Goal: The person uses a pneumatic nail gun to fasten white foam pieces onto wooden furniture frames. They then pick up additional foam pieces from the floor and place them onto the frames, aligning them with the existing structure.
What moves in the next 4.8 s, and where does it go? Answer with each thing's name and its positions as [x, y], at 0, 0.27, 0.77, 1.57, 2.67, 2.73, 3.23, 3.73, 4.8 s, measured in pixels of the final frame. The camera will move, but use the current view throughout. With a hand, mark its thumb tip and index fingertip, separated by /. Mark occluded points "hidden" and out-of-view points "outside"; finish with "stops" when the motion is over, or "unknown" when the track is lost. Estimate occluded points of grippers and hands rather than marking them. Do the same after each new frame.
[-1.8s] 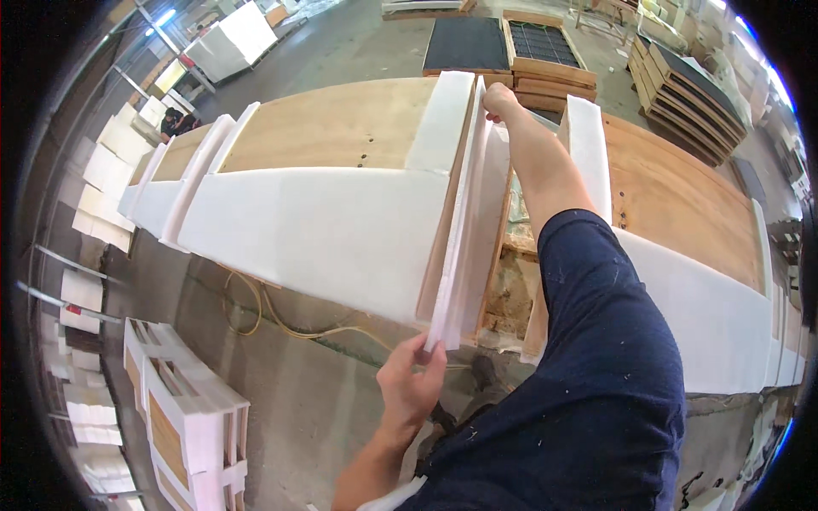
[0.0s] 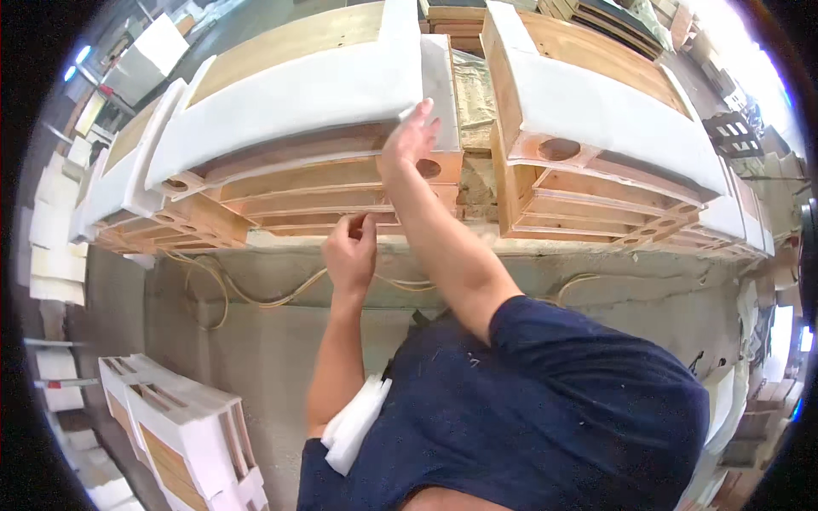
white foam strip: [419, 70] [426, 61] [437, 44] stops
white foam strip: hidden hidden hidden hidden [692, 191] [689, 185] [662, 152] [656, 151] [688, 151]
left hand: [371, 214]/[365, 214] [360, 234]/[356, 236] [425, 246]/[425, 249] [735, 350]/[734, 342] [716, 240]/[707, 231] [721, 234]/[713, 224] [718, 210]/[713, 212] [715, 206]/[712, 212] [719, 225]/[711, 223]
right hand: [427, 102]/[434, 117] [429, 99]/[442, 123] [400, 448]/[386, 438] [643, 346]/[632, 342] [718, 129]/[713, 125] [709, 117]/[705, 112] [661, 76]/[655, 72] [654, 69]/[644, 68] [717, 182]/[699, 171]

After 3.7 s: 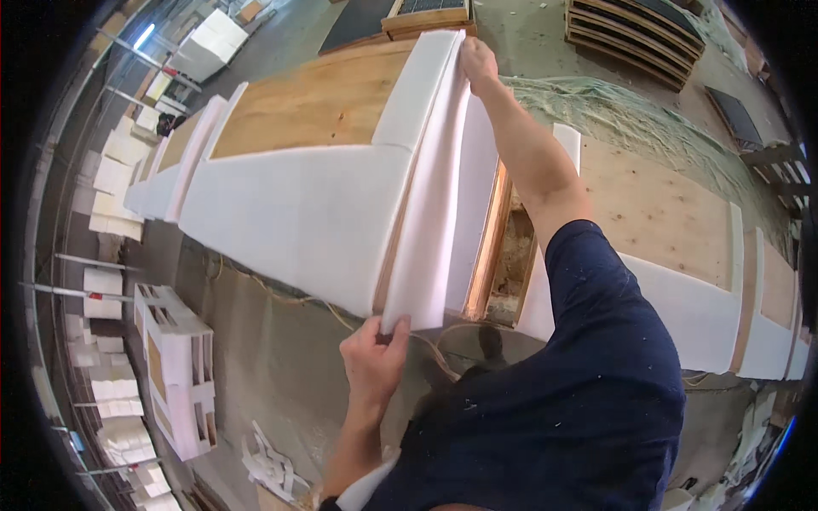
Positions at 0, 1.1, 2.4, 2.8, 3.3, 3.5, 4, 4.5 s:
white foam strip: [432, 192] [448, 184] [397, 168] stops
white foam strip: hidden hidden hidden hidden [671, 509] outside [691, 436] [729, 322]
left hand: [405, 320]/[393, 328] [351, 356]/[350, 344] [660, 463]/[656, 451] [710, 478]/[708, 468] [741, 453]/[739, 446] [750, 466]/[751, 457] [714, 453]/[710, 440] [715, 410]/[710, 404]
right hand: [465, 39]/[463, 45] [405, 272]/[413, 239] outside outside [670, 504]/[661, 501] [658, 500]/[650, 494] [742, 422]/[733, 419] [769, 271]/[767, 261]

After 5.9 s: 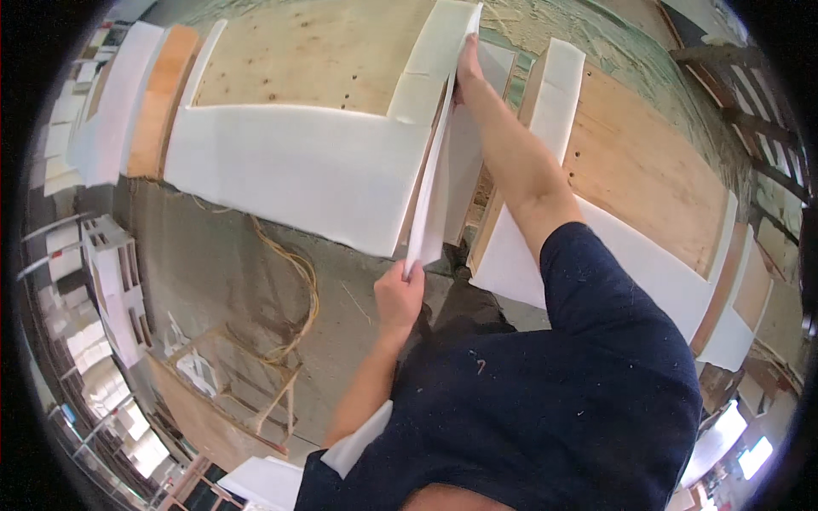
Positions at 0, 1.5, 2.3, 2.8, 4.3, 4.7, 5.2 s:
white foam strip: [437, 153] [425, 161] [447, 119] stops
white foam strip: hidden hidden [515, 505] [655, 416] [698, 271] [693, 273] [692, 287]
white foam strip: hidden hidden hidden [592, 466] [657, 446] [659, 448] [645, 454]
left hand: [418, 264]/[412, 268] [357, 331]/[355, 324] [620, 424]/[619, 413] [669, 420]/[683, 394] [677, 342]/[670, 341] stops
right hand: [467, 33]/[445, 47] [388, 271]/[386, 251] [508, 499]/[501, 499] [684, 397]/[679, 387] [716, 187]/[711, 180] [715, 174]/[703, 164] [712, 225]/[689, 212]

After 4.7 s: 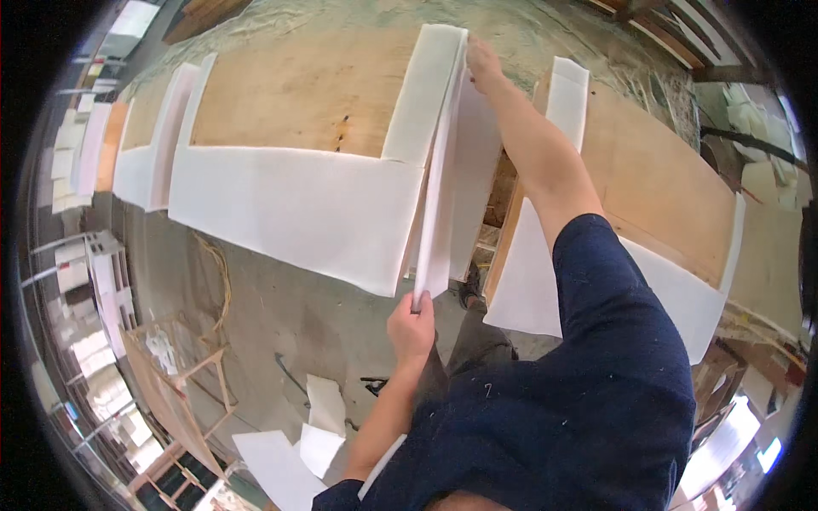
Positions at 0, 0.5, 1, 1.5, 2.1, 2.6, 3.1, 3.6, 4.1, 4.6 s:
white foam strip: [438, 179] [431, 198] [421, 209] [430, 191] [420, 161] stops
white foam strip: [382, 466] [370, 468] [347, 461] [304, 475] outside [596, 419] [713, 381] [713, 318] [701, 278] [697, 273]
left hand: [426, 295]/[420, 298] [418, 298]/[415, 302] [401, 301]/[396, 294] [351, 349]/[347, 340] [454, 350]/[452, 343] [545, 472]/[555, 444] [645, 422]/[658, 407] [687, 386]/[686, 374] [689, 359]/[684, 354] [691, 355]/[687, 350]
right hand: [460, 37]/[452, 41] [451, 97]/[425, 104] [431, 206]/[403, 202] [447, 263]/[439, 243] outside/[383, 510] [666, 424]/[663, 406] [743, 366]/[744, 358] [749, 244]/[745, 235] [727, 189]/[722, 182] [716, 176]/[710, 168]

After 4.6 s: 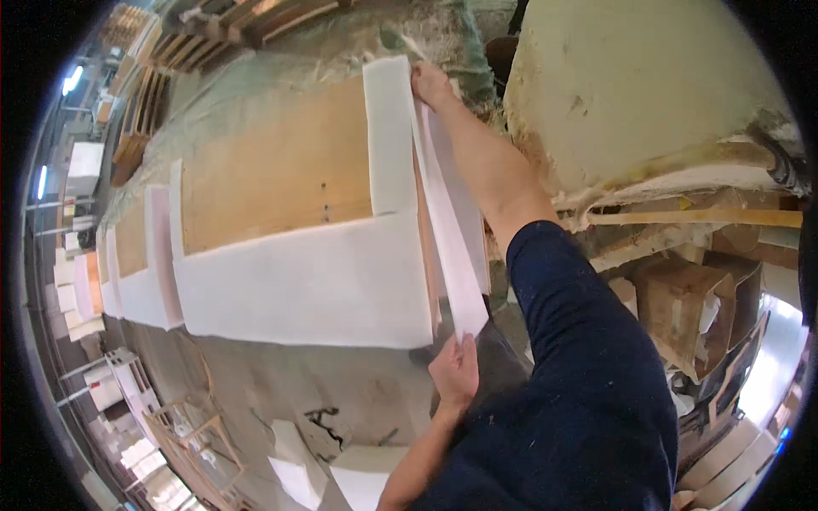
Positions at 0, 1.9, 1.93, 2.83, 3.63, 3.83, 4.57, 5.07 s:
white foam strip: [442, 211] [445, 216] [436, 217] [417, 211] stops
bunch of white foam strips: [588, 364] [588, 364] [588, 364] [588, 364] [588, 364] [588, 364] [582, 372] [597, 379]
left hand: [467, 340]/[464, 332] [358, 429]/[356, 423] [355, 433]/[353, 427] [327, 430]/[336, 426] [325, 393]/[326, 390] [392, 406]/[391, 402] [459, 457]/[449, 456] [530, 424]/[523, 420]
right hand: [411, 70]/[412, 69] [484, 293]/[475, 265] [483, 292]/[473, 266] [437, 338]/[446, 330] [493, 450]/[498, 444] [529, 454]/[543, 450] [582, 369]/[595, 352] [593, 390]/[606, 379]

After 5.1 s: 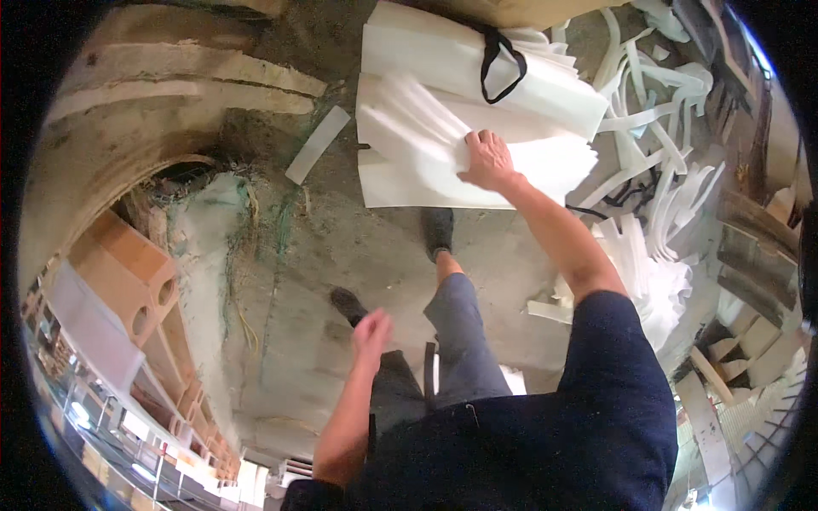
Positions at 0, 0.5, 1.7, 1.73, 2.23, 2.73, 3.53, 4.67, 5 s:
bunch of white foam strips: [460, 151] [369, 311] [341, 438] [349, 439] [345, 446] outside outside [265, 507] [250, 496]
white foam strip: hidden [518, 290] [518, 290] [373, 215] [372, 221] outside outside outside outside
left hand: [384, 315]/[383, 311] [312, 287]/[347, 250] [339, 492]/[317, 473] [346, 497]/[323, 479] [348, 504]/[322, 482] outside outside [232, 478]/[230, 471] [214, 455]/[213, 450]
right hand: [462, 175]/[470, 139] [393, 356]/[393, 246] [436, 180]/[439, 157] [439, 177]/[441, 155] [452, 192]/[456, 178] [308, 431]/[290, 412] outside [228, 471]/[222, 462] [201, 439]/[197, 431]

